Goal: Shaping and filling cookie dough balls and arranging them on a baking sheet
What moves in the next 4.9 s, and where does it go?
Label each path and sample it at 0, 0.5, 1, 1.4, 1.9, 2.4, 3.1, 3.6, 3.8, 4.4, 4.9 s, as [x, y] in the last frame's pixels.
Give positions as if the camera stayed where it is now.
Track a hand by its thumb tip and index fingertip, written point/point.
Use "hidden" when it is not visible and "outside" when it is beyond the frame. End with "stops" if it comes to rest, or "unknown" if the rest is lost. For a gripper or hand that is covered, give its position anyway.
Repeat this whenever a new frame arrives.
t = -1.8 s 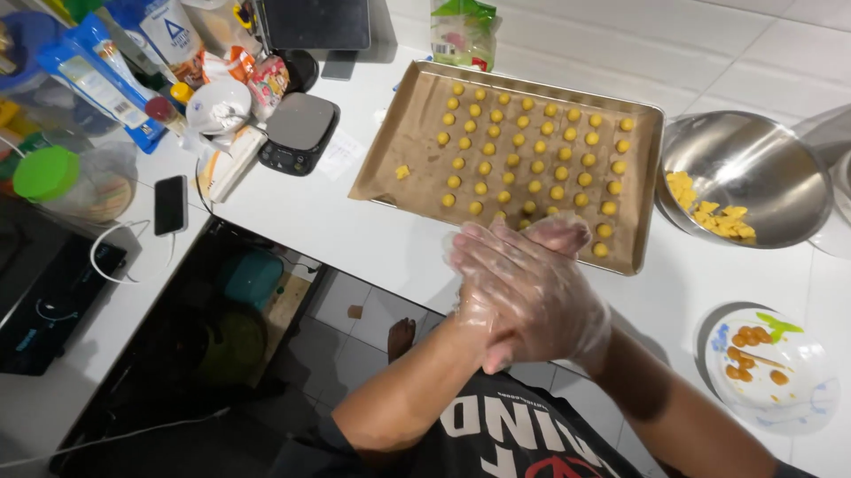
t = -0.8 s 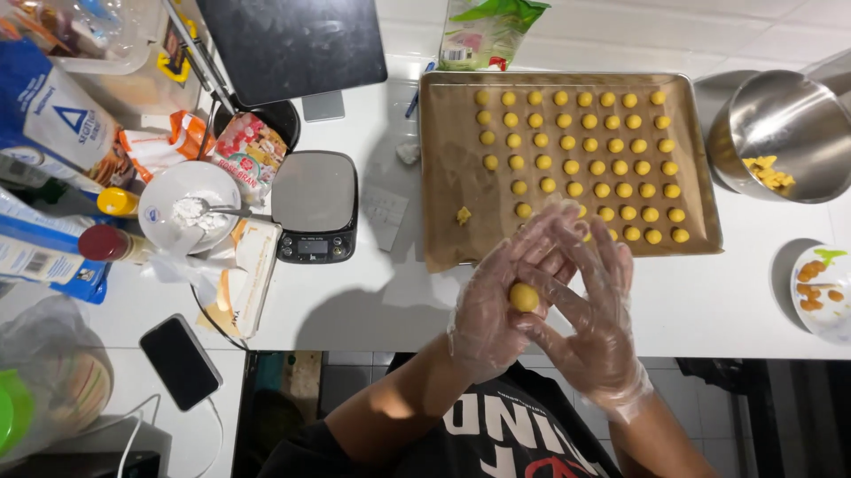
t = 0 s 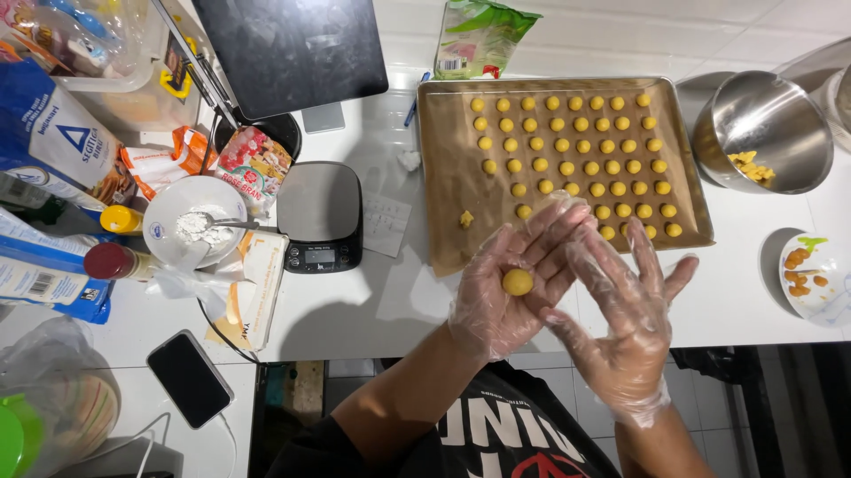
round yellow dough ball: [517, 281] [524, 283] [527, 281] [530, 283] hidden hidden [502, 253] [503, 247] [504, 245] [505, 236] [520, 254]
left hand: [507, 228]/[562, 203] [530, 231]/[569, 199] [529, 230]/[568, 197] [525, 224]/[573, 202] [520, 313]/[533, 195] [483, 192]/[516, 210] [491, 211]/[535, 189] [512, 207]/[531, 180] [511, 203]/[534, 177] [500, 199]/[525, 169] [496, 198]/[584, 207]
right hand: [544, 306]/[575, 253] [535, 288]/[535, 285] [529, 298]/[537, 283] [589, 307]/[617, 218] [515, 362]/[487, 230] [487, 343]/[458, 211] [545, 275]/[561, 238] [514, 254]/[513, 241] [519, 242]/[521, 237] [532, 239]/[533, 219] [527, 264]/[512, 253]

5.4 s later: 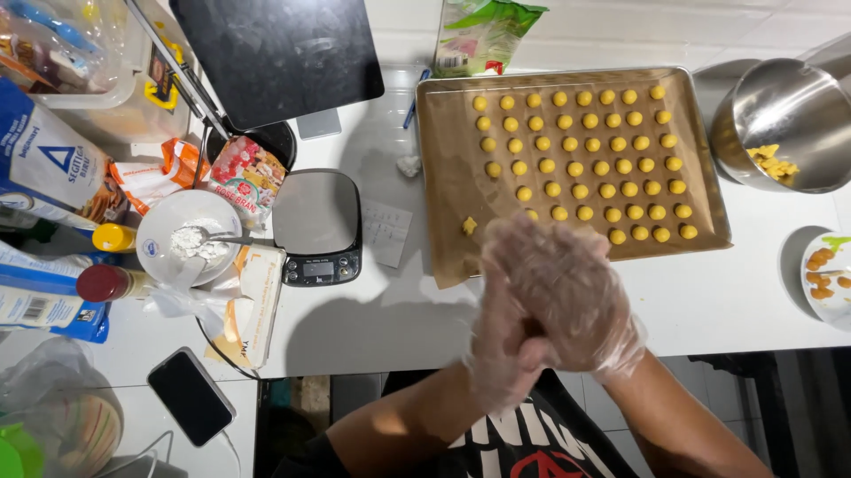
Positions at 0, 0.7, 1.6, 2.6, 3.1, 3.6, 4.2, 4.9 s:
round yellow dough ball: hidden hidden [589, 298] [706, 311] [691, 309] [693, 313] [533, 287] [519, 202]
left hand: [490, 253]/[571, 267] [506, 397]/[505, 264] [555, 242]/[611, 221] [653, 247]/[688, 195] [626, 251]/[684, 217] [652, 259]/[684, 208] [504, 240]/[544, 213] [389, 221]/[432, 201]
right hand: [543, 353]/[567, 243] [545, 431]/[548, 306] [728, 363]/[736, 294] [693, 320]/[684, 289] [681, 328]/[673, 285] [688, 335]/[697, 278] [533, 301]/[517, 268] [517, 213]/[519, 196]

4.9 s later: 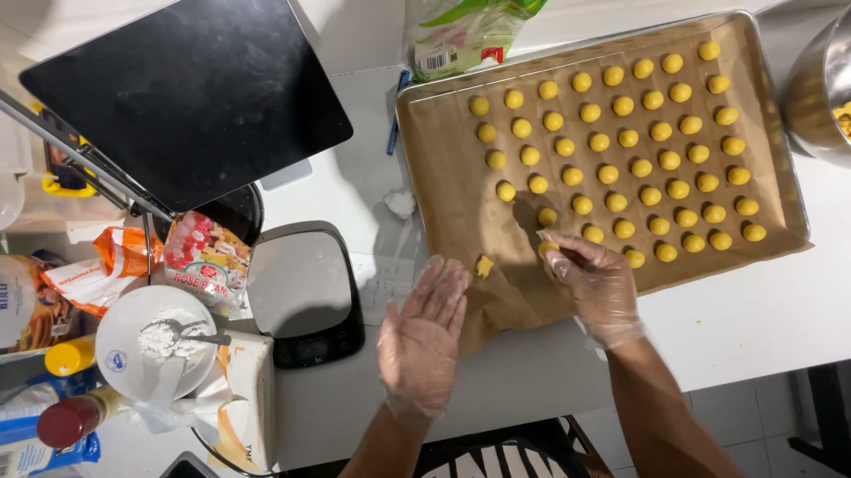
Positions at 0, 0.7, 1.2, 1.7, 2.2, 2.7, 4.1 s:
round yellow dough ball: [547, 248] hidden hidden [513, 215] stops
left hand: [388, 303]/[438, 267] [348, 323]/[393, 286] [349, 319]/[396, 286] [341, 324]/[386, 289] [357, 328]/[391, 291] [518, 240]/[506, 208] [508, 238]/[504, 205]
right hand: [545, 258]/[545, 237] [508, 222]/[503, 207] [509, 222]/[506, 207] [528, 219]/[522, 198] [528, 228]/[510, 203] [531, 236]/[534, 211] [526, 235]/[533, 210]

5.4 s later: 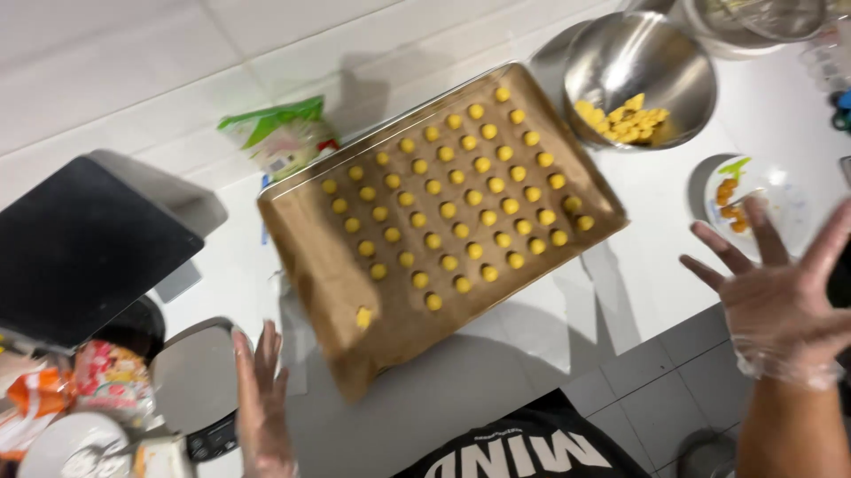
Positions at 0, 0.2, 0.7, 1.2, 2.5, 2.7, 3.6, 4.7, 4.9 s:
larger piece of yellow dough: hidden hidden hidden [658, 90] [709, 342] [717, 335] [748, 333] [743, 323] [754, 328]
small piece of yellow dough: hidden hidden hidden hidden [732, 288] [737, 290] [755, 296] [747, 292] [754, 298]
right hand: [824, 300]/[826, 196] [759, 144]/[753, 129] [630, 104]/[620, 104] [666, 102]/[649, 87] [741, 286]/[736, 277] [736, 293]/[747, 288] [769, 333]/[699, 274] [745, 307]/[722, 293] [746, 310]/[732, 296]

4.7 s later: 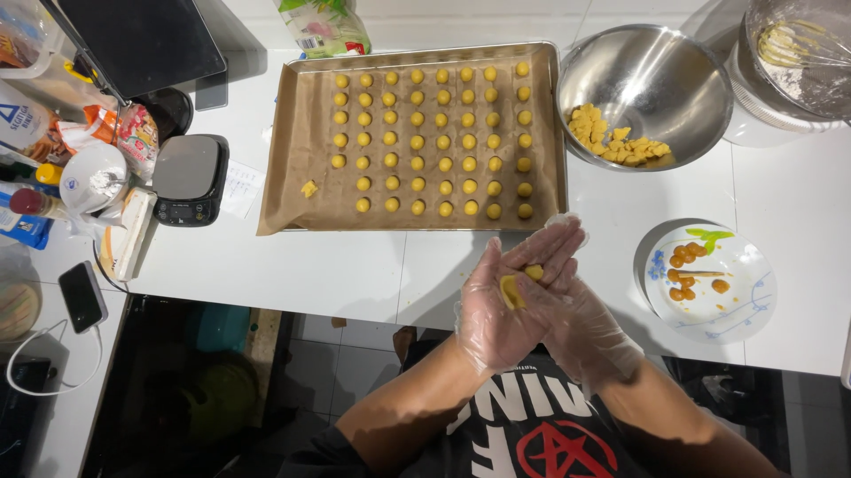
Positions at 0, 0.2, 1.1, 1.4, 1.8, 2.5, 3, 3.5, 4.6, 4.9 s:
larger piece of yellow dough: [511, 291] [511, 295] [475, 300] [428, 304] [424, 308] [399, 316] [398, 318] [397, 317] [526, 277] [525, 281]
small piece of yellow dough: [535, 271] [531, 274] [495, 279] [449, 282] [443, 286] [417, 292] [415, 294] [415, 294] [553, 258] [555, 261]
small wooden pick: [703, 274] [703, 274] [703, 274] [708, 272] [712, 270] [722, 264] [706, 265] [692, 267] [579, 298] [556, 292]
orange-brown filling ball: [686, 281] [686, 281] [686, 281] [686, 281] [686, 281] [686, 281] [686, 281] [686, 281] [559, 290] [530, 280]
left hand: [497, 236]/[563, 222] [500, 235]/[567, 219] [439, 247]/[525, 234] [403, 259]/[466, 240] [400, 263]/[452, 239] [366, 270]/[428, 243] [367, 275]/[420, 247] [368, 274]/[420, 247] [495, 219]/[571, 202] [502, 220]/[578, 205]
right hand: [513, 273]/[509, 257] [508, 273]/[508, 258] [636, 286]/[632, 260] [704, 268]/[695, 265] [717, 278]/[713, 275] [711, 268]/[714, 268] [699, 269]/[702, 269] [703, 256]/[706, 258] [616, 303]/[634, 294] [575, 297]/[588, 288]

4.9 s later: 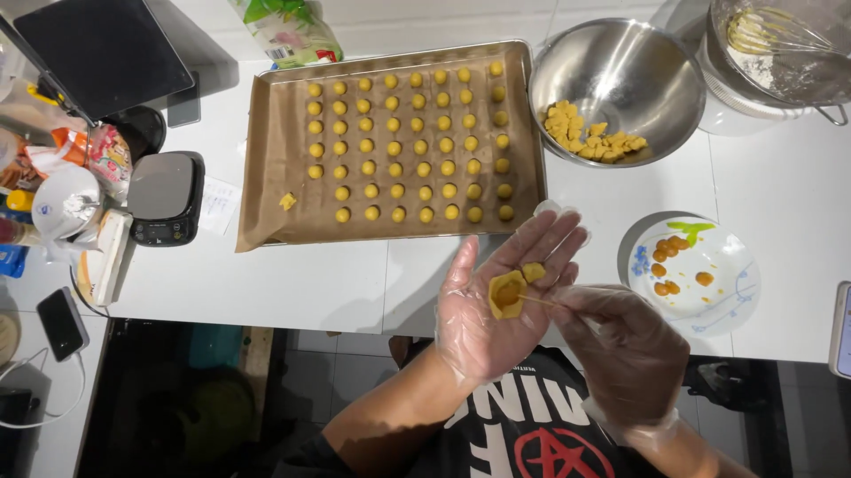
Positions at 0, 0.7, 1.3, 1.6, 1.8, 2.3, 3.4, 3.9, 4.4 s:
larger piece of yellow dough: [504, 295] [503, 303] [496, 300] [497, 301] [500, 309] [410, 304] [248, 296] [240, 293] [214, 295]
small piece of yellow dough: [533, 272] [527, 280] [522, 279] [522, 280] [526, 291] hidden [240, 299] [218, 297] [217, 300]
small wooden pick: [540, 300] [562, 301] [579, 302] [690, 278] stops
orange-brown filling ball: [507, 295] [507, 297] [497, 300] [499, 300] [503, 308] [420, 304] [265, 300] [257, 294] [231, 296]
left hand: [477, 233]/[554, 214] [474, 244]/[545, 224] [467, 240]/[540, 220] [469, 244]/[541, 228] [473, 248]/[542, 237] [381, 245]/[450, 233] [238, 239]/[295, 230] [232, 232]/[292, 231] [193, 231]/[269, 219]
right hand: [555, 308]/[567, 299] [530, 300]/[539, 291] [555, 316]/[601, 299] [677, 293]/[710, 252] [564, 316]/[560, 281] [502, 300]/[510, 292] [248, 311]/[235, 303] [228, 310]/[220, 296] [221, 315]/[239, 279]

